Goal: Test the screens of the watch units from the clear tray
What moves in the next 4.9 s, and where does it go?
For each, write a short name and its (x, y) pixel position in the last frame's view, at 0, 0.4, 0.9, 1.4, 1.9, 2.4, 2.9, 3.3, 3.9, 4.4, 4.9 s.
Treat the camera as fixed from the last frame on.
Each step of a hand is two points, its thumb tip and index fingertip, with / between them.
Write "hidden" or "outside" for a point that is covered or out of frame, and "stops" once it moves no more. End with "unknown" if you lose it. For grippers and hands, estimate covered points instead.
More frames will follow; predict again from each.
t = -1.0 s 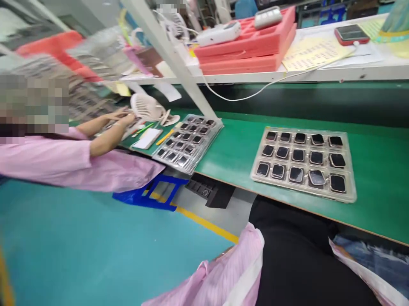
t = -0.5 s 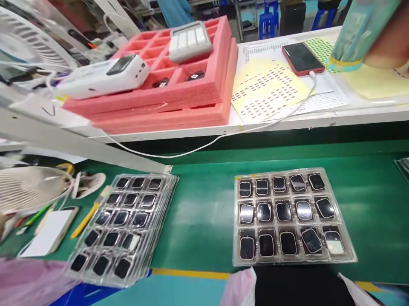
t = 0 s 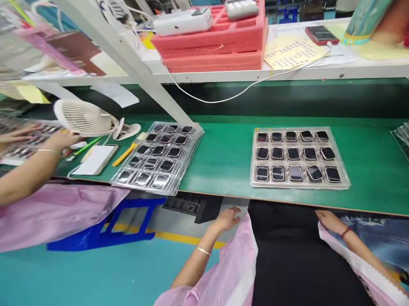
square watch unit with black screen: (262, 137) (262, 137) (271, 132) (283, 135) (281, 136) (281, 138) (283, 139) (285, 139) (286, 133) (281, 137) (280, 137)
square watch unit with black screen: (277, 137) (277, 137) (289, 130) (300, 132) (297, 134) (303, 136) (301, 137) (301, 137) (304, 131) (300, 135) (299, 137)
left hand: (248, 219)/(248, 215) (259, 149)/(264, 149) (276, 133)/(274, 130) (284, 131)/(285, 124) (283, 141)/(286, 130) (283, 137)/(286, 134) (286, 141)/(289, 136) (288, 141)/(290, 136) (291, 131)/(292, 127) (287, 139)/(287, 134) (284, 142)/(286, 132)
right hand: (312, 217)/(304, 217) (290, 151)/(286, 154) (285, 134)/(286, 131) (302, 133)/(294, 127) (296, 138)/(289, 130) (298, 136)/(293, 135) (296, 138)/(292, 137) (296, 138)/(292, 138) (301, 127)/(295, 130) (299, 137)/(292, 132) (297, 142)/(290, 132)

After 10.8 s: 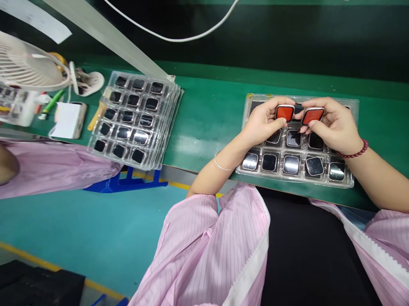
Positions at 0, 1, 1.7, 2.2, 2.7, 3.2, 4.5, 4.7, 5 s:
square watch unit with black screen: (313, 116) (315, 124) (313, 117) (316, 119) (320, 121) (315, 119) (310, 117) stops
left hand: (290, 119)/(293, 105) (291, 109)/(293, 113) (295, 122)/(297, 106) (293, 113)/(294, 112) (291, 112)/(297, 103) (293, 119)/(294, 109) (288, 126)/(292, 107) (289, 125)/(292, 107) (291, 121)/(293, 108)
right hand: (302, 125)/(302, 108) (304, 125)/(302, 122) (302, 128)/(303, 111) (304, 126)/(304, 119) (308, 123)/(307, 120) (305, 128)/(304, 115) (306, 126)/(301, 109) stops

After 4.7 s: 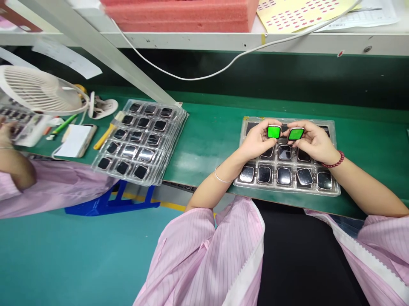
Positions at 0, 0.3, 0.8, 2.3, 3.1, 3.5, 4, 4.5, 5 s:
square watch unit with black screen: (273, 132) (273, 132) (274, 131) (276, 132) (276, 132) (276, 133) (275, 134) (276, 133) (283, 153)
left hand: (279, 141)/(281, 126) (280, 137)/(281, 127) (278, 140)/(280, 125) (279, 138)/(283, 125) (277, 141)/(284, 125) (280, 138)/(283, 127) (282, 140)/(283, 129) (276, 140)/(283, 126) (281, 167)/(296, 141)

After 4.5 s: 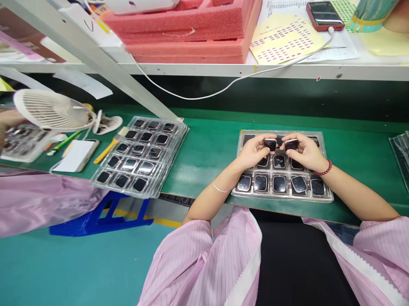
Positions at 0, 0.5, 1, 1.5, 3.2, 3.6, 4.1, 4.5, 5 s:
square watch unit with black screen: (270, 144) (275, 162) (286, 259) (274, 149) (259, 146) (268, 141) (266, 140) (269, 136) (275, 143)
square watch unit with black screen: (291, 145) (290, 145) (288, 151) (327, 264) (332, 143) (287, 138) (285, 139) (284, 136) (284, 140)
left hand: (270, 151)/(276, 138) (273, 174)/(286, 151) (238, 302)/(310, 240) (279, 157)/(277, 144) (251, 169)/(261, 136) (274, 143)/(275, 136) (271, 146)/(271, 136) (271, 139)/(273, 126) (274, 147)/(275, 129)
right hand: (285, 152)/(282, 142) (287, 152)/(283, 142) (294, 145)/(279, 144) unknown

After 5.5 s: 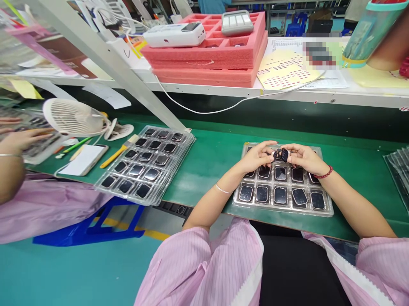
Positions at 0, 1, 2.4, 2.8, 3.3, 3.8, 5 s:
square watch unit with black screen: (277, 155) (270, 154) (279, 144) (276, 145) (277, 145) (277, 148) (275, 150)
square watch unit with black screen: (284, 155) (287, 155) (295, 147) (296, 143) (292, 147) (296, 149) (296, 151)
left hand: (276, 159)/(278, 143) (274, 158)/(275, 148) (285, 145)/(288, 142) (279, 147)/(281, 137) (277, 152)/(282, 141) (280, 148)/(282, 145) (280, 153)/(282, 148)
right hand: (285, 160)/(279, 150) (285, 159)/(279, 151) (294, 143)/(295, 142) (298, 147)/(293, 137) (294, 149)/(288, 139) (296, 147)/(290, 145) (291, 153)/(288, 149)

